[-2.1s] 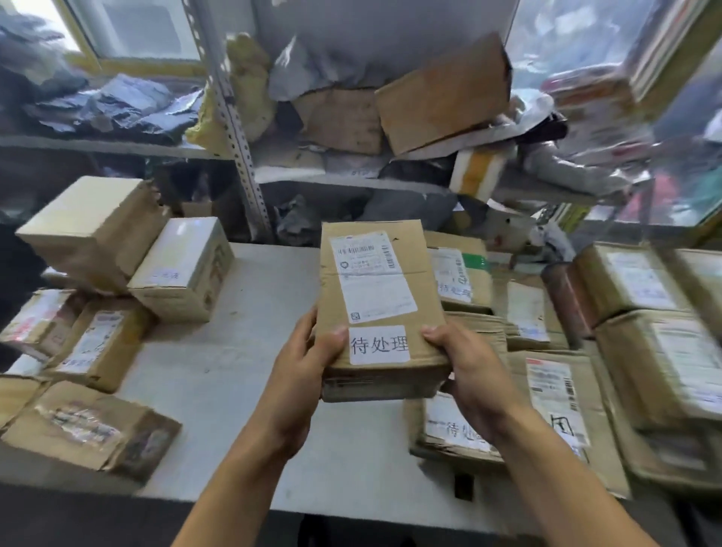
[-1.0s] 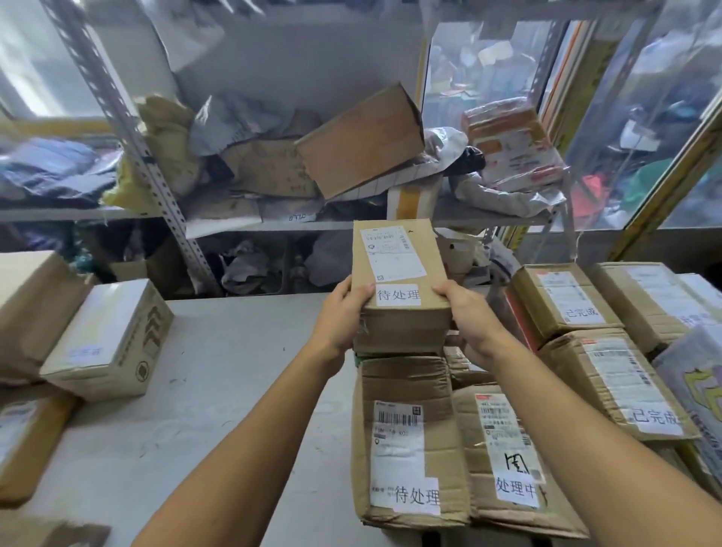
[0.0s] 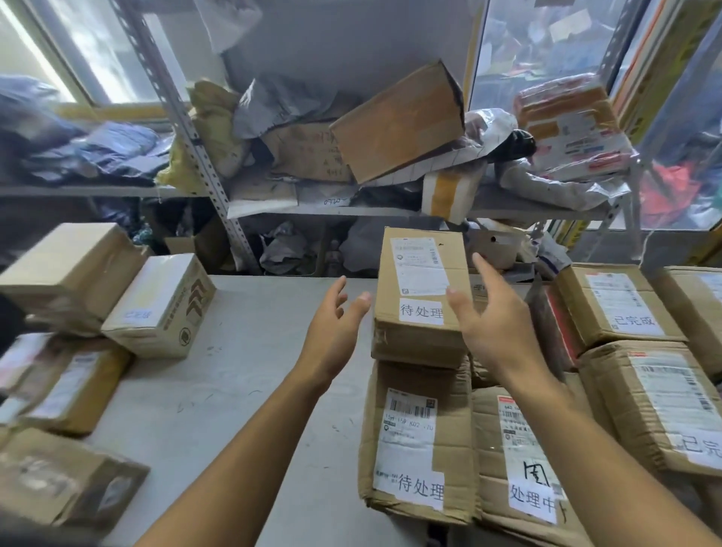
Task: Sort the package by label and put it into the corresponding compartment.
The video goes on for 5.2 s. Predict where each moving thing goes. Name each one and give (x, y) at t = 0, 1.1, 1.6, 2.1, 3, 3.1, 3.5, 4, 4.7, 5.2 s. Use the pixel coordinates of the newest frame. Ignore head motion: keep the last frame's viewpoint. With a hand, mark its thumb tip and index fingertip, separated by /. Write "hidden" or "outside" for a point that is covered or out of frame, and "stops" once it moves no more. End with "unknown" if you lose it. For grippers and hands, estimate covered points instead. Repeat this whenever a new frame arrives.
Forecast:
worn brown taped box labeled 已完成: (68, 483) (39, 479) (72, 474) (180, 369) (285, 377) (287, 372) (277, 392) (333, 447) (683, 456) (715, 259)
left hand: (363, 290)/(341, 272) (5, 471)/outside (47, 468)/(31, 470) (138, 388)/(135, 383) (254, 382)/(282, 377) (251, 372)/(265, 360) (241, 387)/(268, 359) (287, 438)/(306, 383) (646, 449)/(602, 384) (670, 246)/(668, 244)
right hand: (450, 285)/(475, 252) (44, 442)/(77, 409) (72, 458)/(79, 449) (207, 365)/(201, 370) (324, 367)/(313, 366) (325, 364)/(312, 361) (307, 388)/(296, 373) (369, 446)/(353, 420) outside outside

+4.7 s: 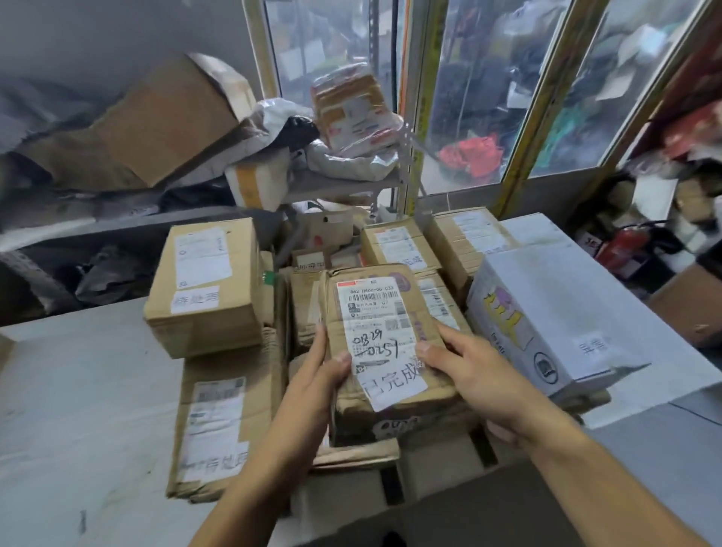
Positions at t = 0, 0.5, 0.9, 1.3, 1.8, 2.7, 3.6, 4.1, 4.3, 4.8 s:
worn brown taped box labeled 已完成: (384, 352) (406, 203) (401, 219) (406, 226) (396, 228) stops
cream printed carton labeled 已完成: outside outside outside outside outside outside outside outside outside (3, 339)
left hand: (352, 355)/(342, 317) (382, 196)/(391, 194) (386, 217)/(386, 207) (392, 223)/(390, 213) (367, 199)/(342, 179) outside outside outside outside outside
right hand: (416, 342)/(399, 334) (431, 193)/(419, 192) (418, 209)/(409, 204) (422, 218)/(415, 214) (393, 208)/(396, 177) outside outside outside outside/(2, 358) outside/(8, 333)

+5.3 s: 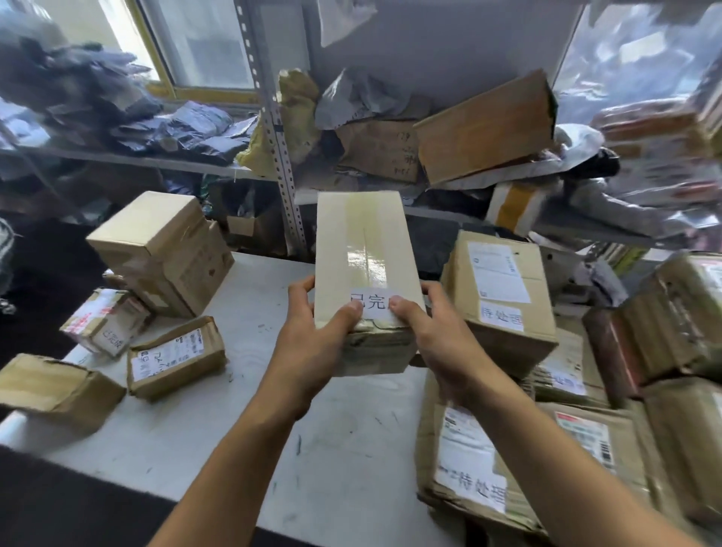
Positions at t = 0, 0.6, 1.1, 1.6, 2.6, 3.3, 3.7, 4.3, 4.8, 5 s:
cream printed carton labeled 已完成: (367, 279) (430, 227) (626, 235) outside outside outside outside outside stops
left hand: (355, 295)/(321, 272) (409, 251)/(376, 217) (666, 261)/(600, 214) outside outside outside outside (693, 198)/(650, 166) (276, 225)/(261, 204) (183, 254)/(172, 239)
right hand: (391, 292)/(398, 283) (481, 264)/(470, 243) outside/(714, 255) outside outside outside outside outside (302, 231)/(316, 189) (221, 257)/(237, 222)

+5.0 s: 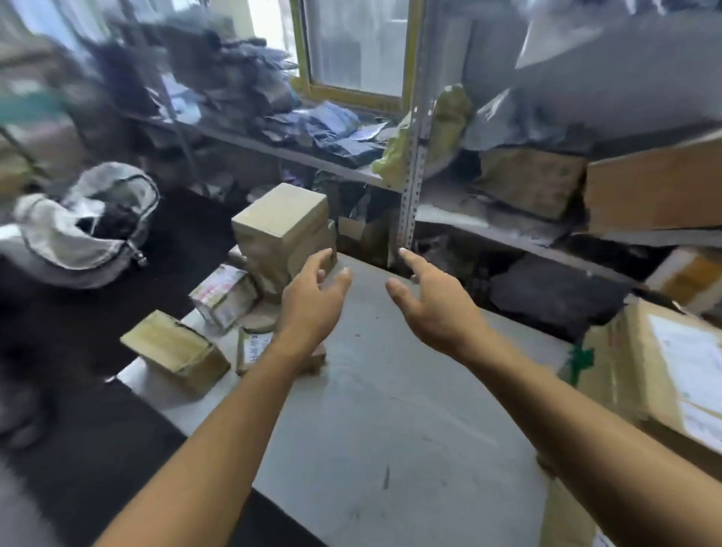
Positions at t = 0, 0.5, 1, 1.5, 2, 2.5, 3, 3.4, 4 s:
flat brown box labeled 异常件: (262, 352) (288, 349) (288, 352) (310, 340) (369, 348) (444, 355) (572, 363) outside outside
left hand: (344, 265)/(331, 246) (256, 326)/(241, 315) (253, 349)/(243, 350) (270, 332)/(258, 320) (333, 310)/(334, 296) (422, 397)/(397, 370) (573, 430)/(524, 398) outside unknown
right hand: (385, 279)/(401, 243) (310, 317)/(325, 300) (298, 332)/(309, 324) (330, 331)/(330, 328) (409, 341)/(419, 340) (524, 386)/(523, 383) outside/(718, 378) outside unknown

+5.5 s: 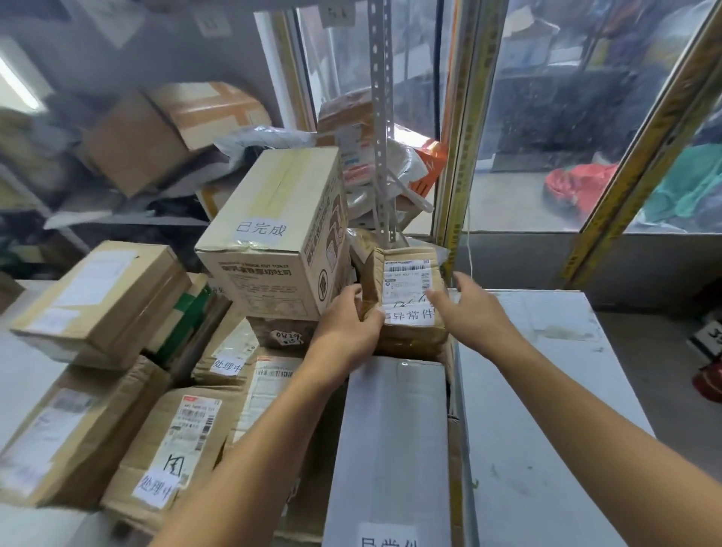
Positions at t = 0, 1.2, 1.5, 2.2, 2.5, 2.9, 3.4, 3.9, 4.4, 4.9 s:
flat brown box labeled 异常件: (407, 295) hidden hidden hidden hidden hidden hidden hidden hidden (366, 320)
left hand: (380, 302)/(361, 281) outside outside outside outside outside outside outside outside outside
right hand: (428, 286)/(437, 277) outside outside outside outside outside outside outside outside outside

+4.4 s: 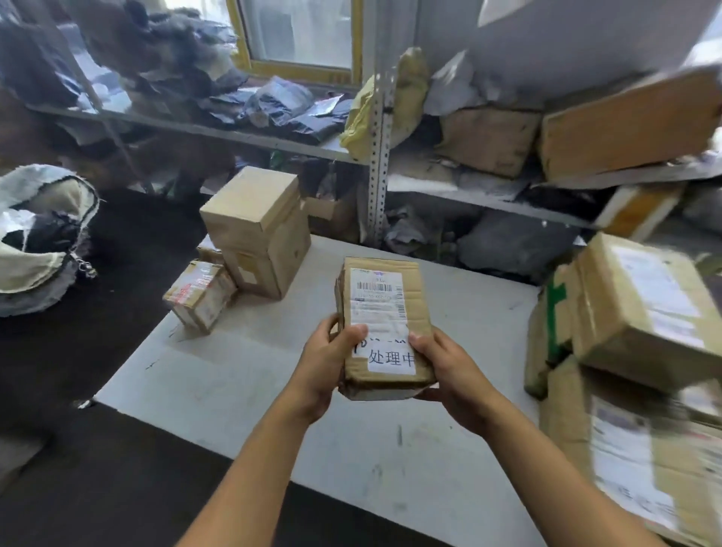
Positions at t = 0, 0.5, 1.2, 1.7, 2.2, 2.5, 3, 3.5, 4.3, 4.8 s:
small brown box labeled 处理中: (385, 327) (561, 370) outside outside outside outside outside outside hidden hidden
left hand: (365, 331)/(361, 315) (555, 369)/(544, 350) outside outside outside outside/(703, 348) outside outside (253, 367)/(247, 353) (186, 316)/(178, 307)
right hand: (408, 334)/(396, 325) (616, 393)/(593, 376) outside outside outside outside outside outside (319, 366)/(320, 331) (243, 306)/(246, 291)

